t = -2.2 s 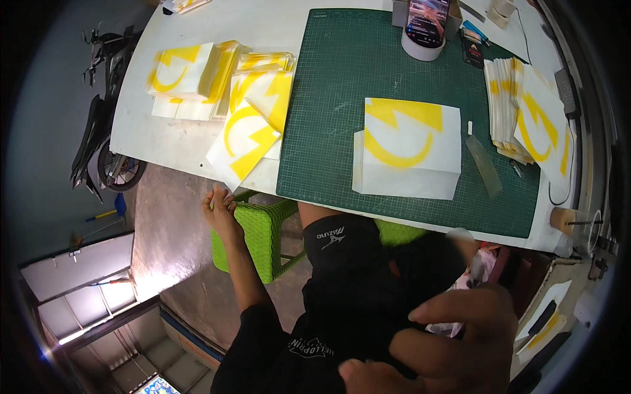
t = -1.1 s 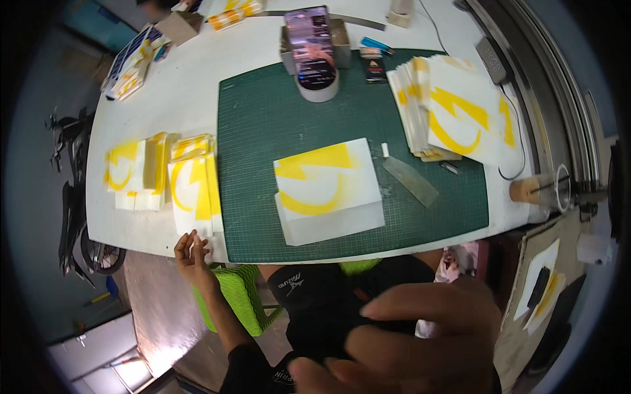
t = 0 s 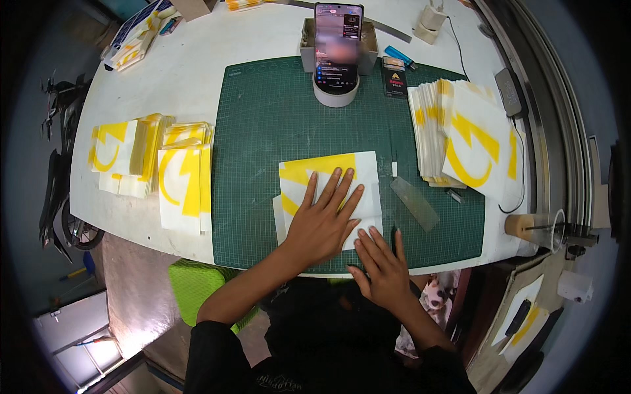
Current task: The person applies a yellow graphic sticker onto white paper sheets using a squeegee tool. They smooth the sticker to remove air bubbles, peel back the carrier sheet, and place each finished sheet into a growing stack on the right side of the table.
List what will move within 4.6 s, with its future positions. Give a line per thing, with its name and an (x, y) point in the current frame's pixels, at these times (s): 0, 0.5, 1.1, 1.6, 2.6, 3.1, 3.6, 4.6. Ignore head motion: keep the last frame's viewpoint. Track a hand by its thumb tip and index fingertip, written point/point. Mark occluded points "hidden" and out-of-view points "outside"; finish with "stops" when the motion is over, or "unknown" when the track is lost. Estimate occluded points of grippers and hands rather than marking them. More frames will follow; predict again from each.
left hand: (357, 223)/(362, 188) (366, 221)/(363, 180) (351, 234)/(348, 193) unknown
right hand: (351, 270)/(357, 245) (350, 277)/(358, 247) (360, 234)/(355, 208) (362, 237)/(357, 211) (366, 220)/(364, 195) (366, 199)/(362, 172) (369, 253)/(373, 229) (363, 227)/(367, 203)

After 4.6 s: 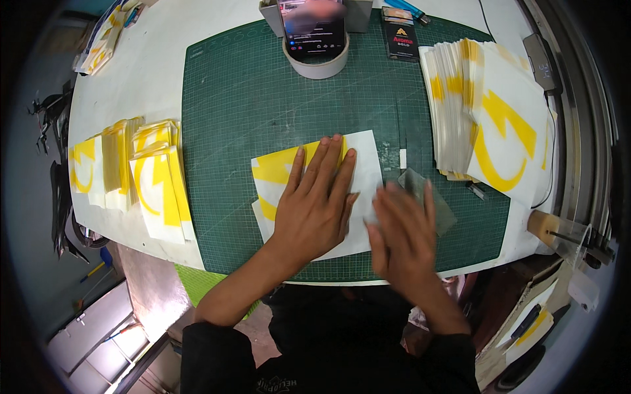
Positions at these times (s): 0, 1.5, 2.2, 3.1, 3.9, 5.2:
left hand: (352, 196)/(350, 151) (362, 207)/(345, 150) (366, 243)/(341, 145) (308, 256)/(273, 162) unknown
right hand: (363, 230)/(368, 202) (368, 180)/(353, 145) (354, 199)/(347, 141) (352, 201)/(358, 137) (379, 228)/(352, 144) (269, 219)/(276, 156)

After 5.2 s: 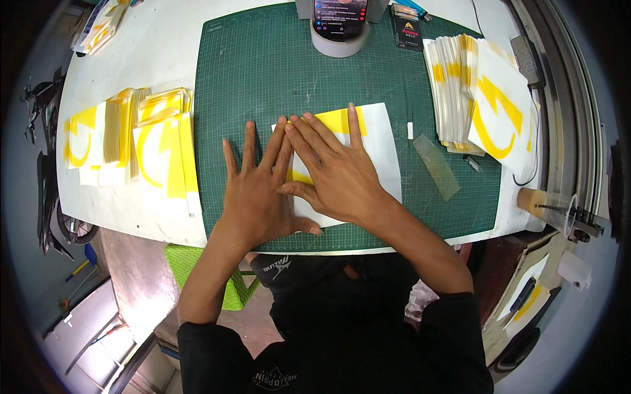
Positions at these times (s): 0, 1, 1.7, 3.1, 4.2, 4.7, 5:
left hand: (311, 229)/(289, 128) (322, 197)/(330, 165) (319, 212)/(330, 190) (328, 229)/(330, 200) (341, 234)/(330, 203) (338, 233)/(329, 203) (335, 229)/(330, 198)
right hand: (282, 188)/(290, 127) (364, 196)/(355, 171) (367, 208)/(361, 192) (364, 225)/(362, 204) (361, 224)/(366, 203) (361, 226)/(365, 203) (349, 224)/(350, 196)

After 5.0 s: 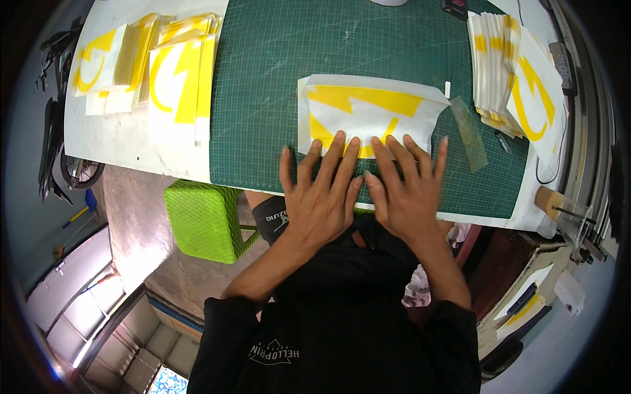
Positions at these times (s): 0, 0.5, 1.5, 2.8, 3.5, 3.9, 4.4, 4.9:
white paper bag with yellow logo: (370, 118) (369, 119) (366, 124) (357, 132) (358, 125) (363, 122) (366, 121) (374, 118)
translucent plastic squeegee: (468, 134) (468, 134) (468, 134) (468, 134) (468, 134) (468, 134) (477, 138) (485, 143)
left hand: (353, 180)/(354, 144) (314, 170)/(303, 136) (374, 200)/(357, 148) (392, 212)/(383, 161) (369, 168)/(347, 114) (361, 159)/(334, 94) (361, 157)/(326, 87) (343, 152)/(334, 100)
right hand: (370, 177)/(375, 146) (410, 171)/(419, 146) (371, 195)/(384, 154) (374, 105)/(365, 80) (374, 99)/(367, 80) (352, 131)/(356, 85) (418, 138)/(442, 95) (474, 160)/(488, 160)

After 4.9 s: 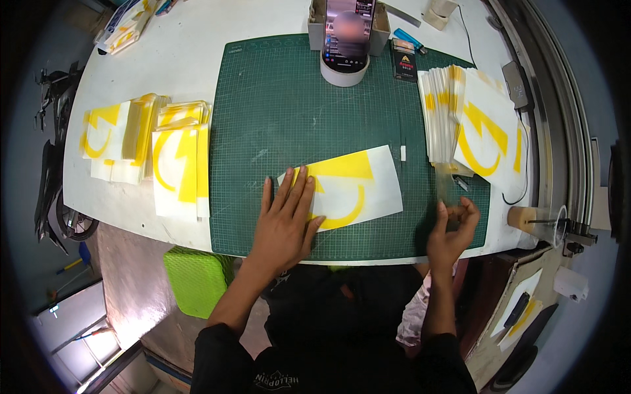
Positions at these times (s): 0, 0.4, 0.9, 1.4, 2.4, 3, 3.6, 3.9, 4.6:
translucent plastic squeegee: (443, 189) (340, 216) (315, 192) (343, 206) (392, 231) (360, 252) (354, 243) (354, 232) (359, 236)
left hand: (320, 221)/(308, 179) (324, 228)/(301, 182) (326, 228)/(294, 179) (329, 235)/(313, 197) (329, 204)/(329, 173) (340, 212)/(352, 185) (344, 213)/(354, 185) (342, 218)/(354, 195) (339, 217)/(350, 204)
right hand: (437, 206)/(450, 202) (354, 239)/(355, 222) (338, 216)/(333, 198) (390, 175)/(391, 170) (406, 250)/(404, 244) (382, 255)/(373, 248) (375, 243)/(372, 234) (370, 236)/(372, 222) (383, 239)/(378, 233)

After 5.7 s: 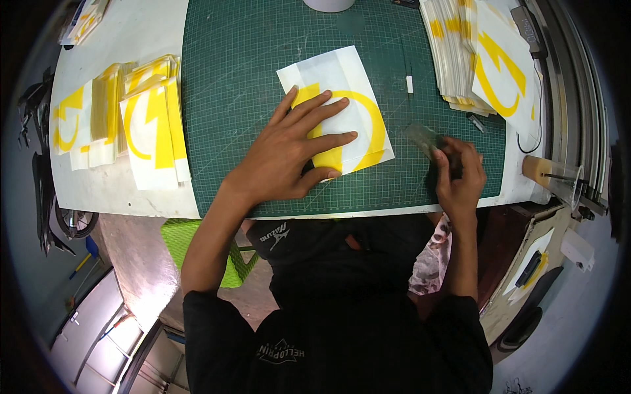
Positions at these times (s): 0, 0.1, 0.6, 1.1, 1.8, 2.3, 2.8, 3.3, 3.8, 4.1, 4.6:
white paper bag with yellow logo: (336, 113) (335, 114) (336, 114) (322, 136) (185, 154) (164, 144) stops
white paper bag with yellow logo: (503, 67) (503, 67) (503, 67) (503, 67) (503, 67) (508, 74) (348, 119) (330, 105) (334, 104) (351, 113) (364, 122)
translucent plastic squeegee: (427, 144) (412, 154) (418, 170) (439, 148) (439, 148) (439, 148) (439, 148) (439, 148) (439, 148) hidden hidden
left hand: (332, 173)/(353, 140) (331, 170)/(352, 139) (325, 165)/(353, 137) (322, 180)/(340, 145) (161, 125)/(146, 113) (296, 176)/(289, 151) (316, 197)/(291, 148) (264, 174)/(272, 167) (266, 161)/(266, 152) (292, 173)/(284, 155) (295, 146)/(290, 135)
right hand: (432, 155)/(439, 140) (423, 169)/(431, 153) (417, 184)/(427, 167) (377, 185)/(359, 168) (494, 136)/(509, 110) (528, 139)/(526, 123) (372, 217)/(360, 197) (404, 172)/(428, 123) (416, 158)/(441, 143) (441, 174)/(426, 150) (451, 190)/(431, 171)

